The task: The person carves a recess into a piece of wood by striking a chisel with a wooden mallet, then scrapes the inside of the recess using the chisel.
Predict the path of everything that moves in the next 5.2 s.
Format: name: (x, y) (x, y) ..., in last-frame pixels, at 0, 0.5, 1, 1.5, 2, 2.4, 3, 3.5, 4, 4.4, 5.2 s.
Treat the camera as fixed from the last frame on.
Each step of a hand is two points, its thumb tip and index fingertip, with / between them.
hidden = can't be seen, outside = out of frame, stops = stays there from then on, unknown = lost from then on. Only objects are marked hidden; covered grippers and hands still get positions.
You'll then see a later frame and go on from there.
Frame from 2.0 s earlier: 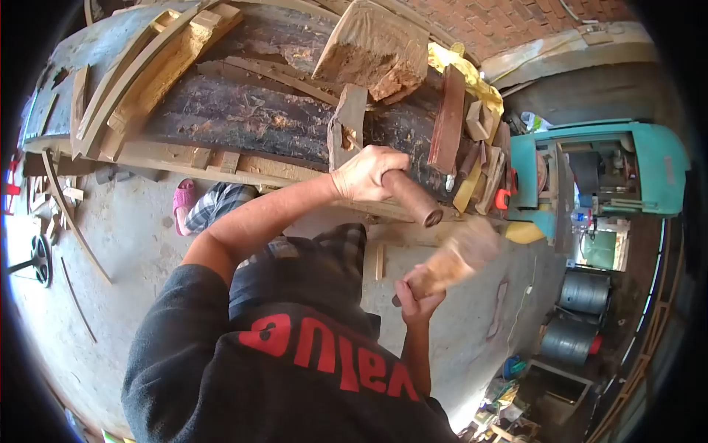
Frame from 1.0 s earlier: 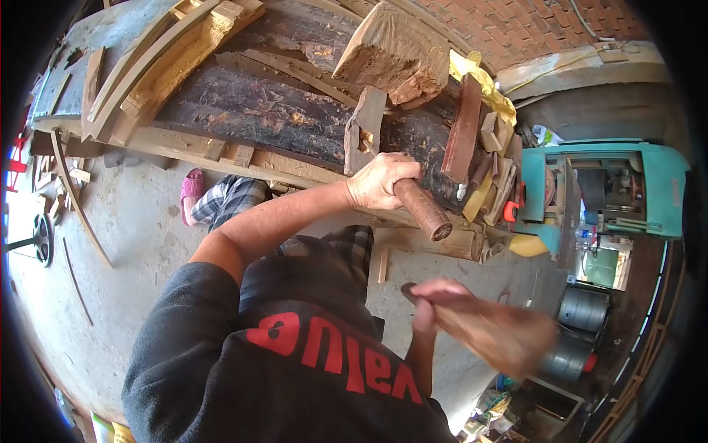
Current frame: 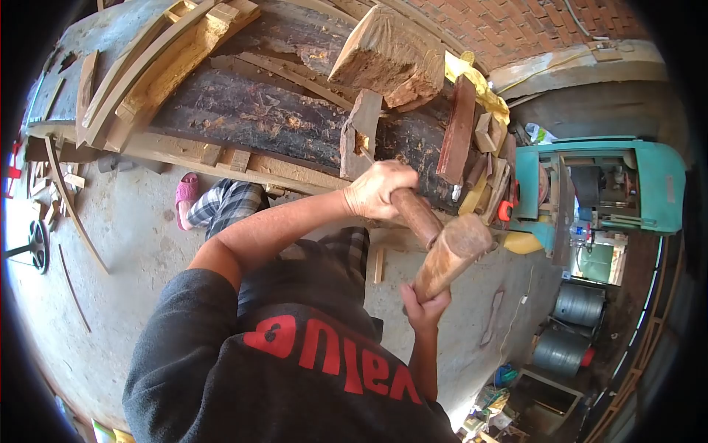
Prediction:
wooden-handled chisel: (406, 204) (400, 198) (397, 216) (409, 180) (388, 100) (359, 121) (403, 210) (390, 223) (393, 225) (385, 218) (404, 111)
wooden mallet: (447, 258) (476, 282) (451, 313) (453, 252) (447, 247) (436, 243) (469, 259) (394, 171) (425, 216) (480, 316) (450, 263)
left hand: (419, 211)/(406, 192) (416, 204)/(401, 185) (411, 220)/(400, 202) (415, 188)/(407, 170) (422, 125)/(403, 125) (398, 145)/(379, 142) (418, 217)/(411, 198) (408, 220)/(402, 207) (410, 232)/(403, 212) (404, 224)/(395, 204) (422, 139)/(415, 116)
right hand: (407, 293)/(432, 277) (416, 284)/(429, 276) (389, 298)/(403, 284) (407, 277)/(429, 261) (410, 278)/(429, 263) (404, 274)/(426, 260) (428, 278)/(449, 266) (384, 205)/(405, 197) (407, 242)/(422, 235) (432, 302)/(451, 295) (416, 287)/(436, 273)

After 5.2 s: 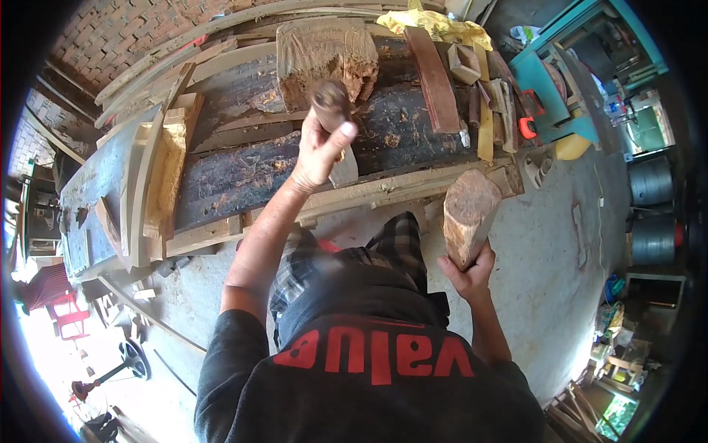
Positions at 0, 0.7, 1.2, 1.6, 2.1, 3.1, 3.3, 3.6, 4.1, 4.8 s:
wooden-handled chisel: (330, 113) (373, 216) (379, 214) (381, 223) (386, 222) (333, 132) (369, 212) (380, 226) (382, 230) (392, 210)
wooden mallet: (468, 219) (474, 231) (459, 271) (450, 252) (495, 322) (441, 233) (460, 229) (502, 323) (447, 242) (484, 260)
left hand: (355, 128)/(347, 108) (391, 210)/(377, 201) (396, 211)/(377, 201) (394, 216)/(377, 206) (397, 216)/(382, 207) (371, 137)/(353, 142) (387, 204)/(366, 196) (394, 221)/(377, 212) (396, 224)/(379, 217) (400, 211)/(392, 198)
right hand: (441, 258)/(460, 234) (440, 267)/(458, 241) (438, 284)/(444, 269) (425, 271)/(438, 258) (429, 284)/(445, 270) (425, 267)/(446, 242) (432, 266)/(453, 242) (440, 295)/(457, 279) (428, 270)/(439, 260) (435, 274)/(452, 256)

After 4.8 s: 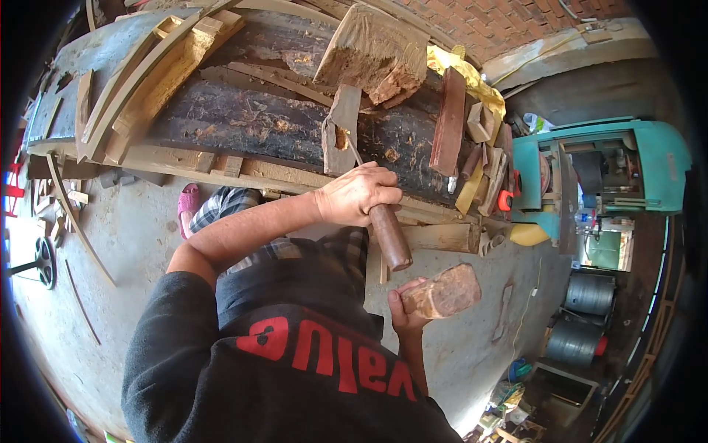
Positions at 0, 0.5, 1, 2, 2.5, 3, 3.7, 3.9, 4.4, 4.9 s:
wooden-handled chisel: (382, 216) (372, 211) (376, 220) (386, 143) (378, 219) (369, 225) (371, 218) (375, 211) (367, 140) (367, 223)
wooden mallet: (440, 295) (436, 352) (421, 282) (419, 253) (422, 253) (439, 257) (400, 276) (433, 273) (434, 267) (438, 280)
left hand: (388, 220)/(387, 205) (387, 216)/(379, 200) (387, 219)/(380, 206) (410, 164)/(391, 152) (379, 223)/(383, 210) (371, 227)/(378, 217) (387, 226)/(377, 208) (390, 215)/(382, 195) (397, 164)/(379, 151) (381, 227)/(376, 211)
right hand: (389, 292)/(413, 281) (378, 305)/(401, 290) (378, 288)/(394, 283) (388, 279)/(413, 265) (389, 277)/(412, 265) (399, 279)/(425, 267) (380, 293)/(404, 277) (384, 286)/(408, 267) (391, 288)/(413, 273) (391, 294)/(416, 281)

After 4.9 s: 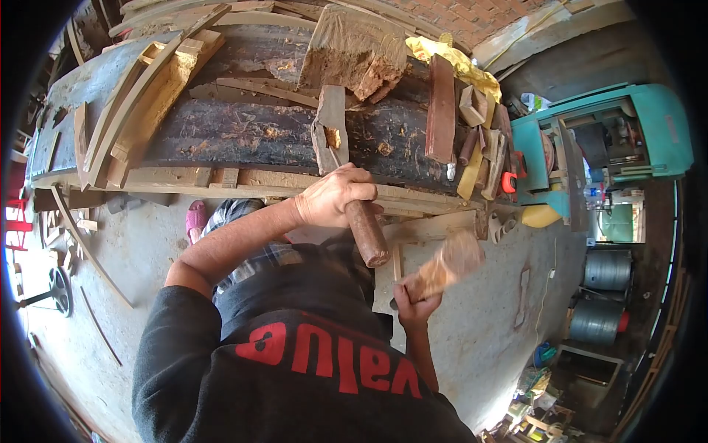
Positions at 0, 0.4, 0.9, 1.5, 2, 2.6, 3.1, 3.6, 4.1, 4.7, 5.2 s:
wooden-handled chisel: (360, 217) (360, 224) (359, 222) (367, 196) (345, 127) (364, 210) (350, 226) (365, 184) (360, 220) stops
wooden mallet: (442, 269) (421, 306) (381, 282) (422, 257) (413, 243) (397, 270) (420, 336) (425, 257) (420, 326) (426, 343) (408, 248)
left hand: (375, 219)/(367, 204) (374, 219)/(364, 208) (372, 220)/(363, 207) (381, 199)/(366, 182) (380, 147)/(359, 135) (383, 211)/(366, 195) (365, 224)/(356, 210) (386, 188)/(370, 171) (375, 212)/(362, 201) (377, 212)/(363, 203) (376, 212)/(360, 197)
right hand: (396, 287)/(421, 273) (384, 292)/(407, 278) (378, 283)/(395, 274) (389, 277)/(415, 257) (382, 270)/(404, 254) (378, 287)/(399, 270) (376, 292)/(399, 271) (384, 279)/(410, 256) (379, 291)/(398, 277) (378, 292)/(400, 278) (385, 273)/(406, 257)

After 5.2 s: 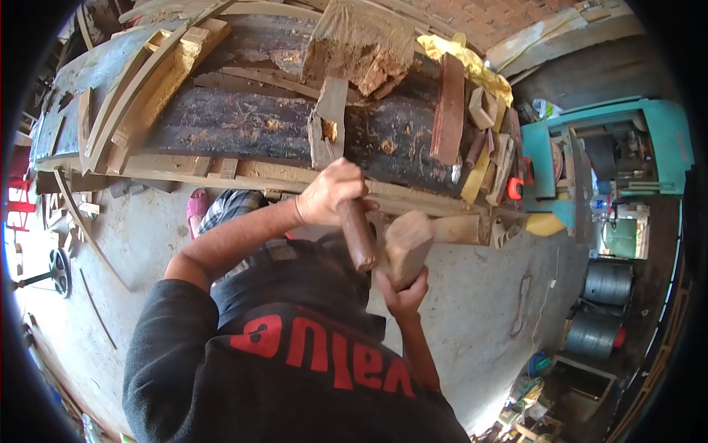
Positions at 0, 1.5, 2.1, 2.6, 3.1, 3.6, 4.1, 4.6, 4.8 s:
wooden-handled chisel: (353, 219) (368, 183) (350, 191) (345, 52) (382, 42) (356, 56) (366, 95) (392, 100) (406, 132)
wooden mallet: (405, 250) (400, 269) (404, 339) (422, 217) (438, 95) (421, 119) (433, 203) (420, 173) (432, 152)
left hand: (372, 212)/(356, 196) (385, 195)/(369, 183) (376, 197)/(359, 185) (377, 84)/(355, 86) (383, 75)/(371, 80) (369, 95)/(354, 92) (375, 120)/(359, 116) (391, 114)/(370, 108) (384, 140)/(367, 126)
right hand: (379, 275)/(402, 260) (370, 276)/(396, 260) (362, 282)/(397, 268) (390, 247)/(419, 232) (426, 131)/(470, 104) (405, 166)/(441, 137) (409, 232)/(431, 217) (402, 185)/(425, 178) (415, 166)/(441, 158)

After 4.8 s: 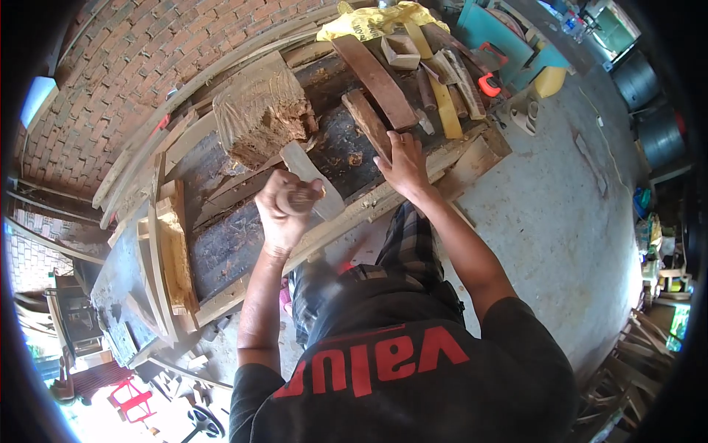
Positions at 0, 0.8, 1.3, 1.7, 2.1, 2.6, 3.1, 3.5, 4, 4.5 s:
wooden-handled chisel: (297, 199) (366, 147) (358, 158) stops
wooden mallet: (379, 140) (376, 125) stops
left hand: (319, 186)/(300, 189) (411, 234)/(410, 226) (513, 327)/(512, 305) (506, 315)/(507, 323) (487, 321)/(491, 361) (536, 346)/(526, 385) (572, 434)/(543, 436) (518, 373)/(516, 412) (395, 431)/outside (380, 324)/(411, 299)
right hand: (380, 160)/(394, 134) (371, 168)/(366, 140) (393, 153)/(391, 130) (357, 173)/(351, 157) (211, 220)/(216, 212) (187, 284)/(177, 259) (181, 295)/(178, 277) (202, 289)/(178, 279) (210, 267)/(195, 258) (339, 155)/(348, 136)

